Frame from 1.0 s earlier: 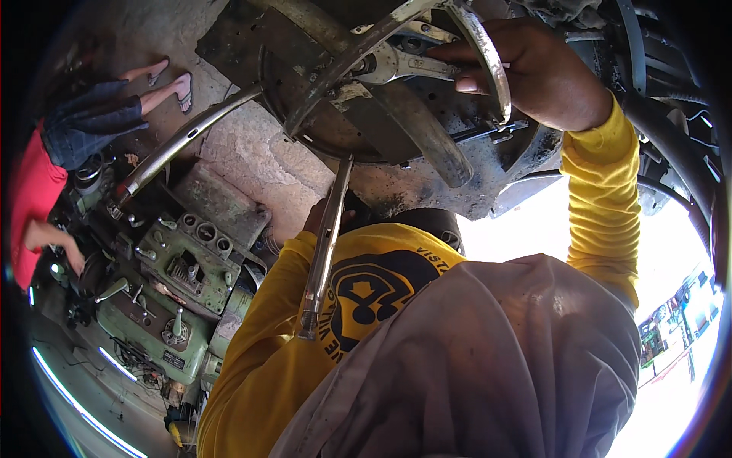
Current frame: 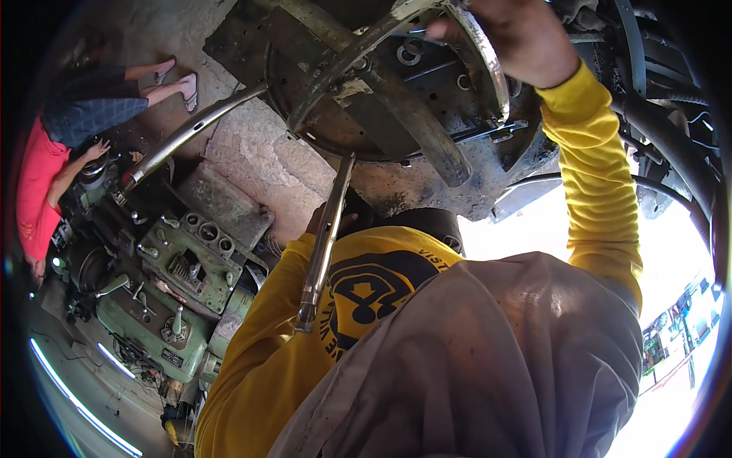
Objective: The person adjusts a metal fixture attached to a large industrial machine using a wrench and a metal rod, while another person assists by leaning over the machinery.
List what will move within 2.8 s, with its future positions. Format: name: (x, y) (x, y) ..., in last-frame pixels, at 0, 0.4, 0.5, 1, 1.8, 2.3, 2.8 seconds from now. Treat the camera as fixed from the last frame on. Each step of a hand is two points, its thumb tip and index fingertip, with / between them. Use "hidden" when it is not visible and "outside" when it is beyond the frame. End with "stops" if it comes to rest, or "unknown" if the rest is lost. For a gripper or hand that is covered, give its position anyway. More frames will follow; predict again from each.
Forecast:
silver open-end wrench: (473, 13) outside outside outside outside outside (438, 48)
right hand: (443, 25)/outside (370, 87)/(374, 41) (368, 85)/(364, 47) (374, 84)/(362, 58) (415, 23)/outside outside (489, 46)/(473, 33)

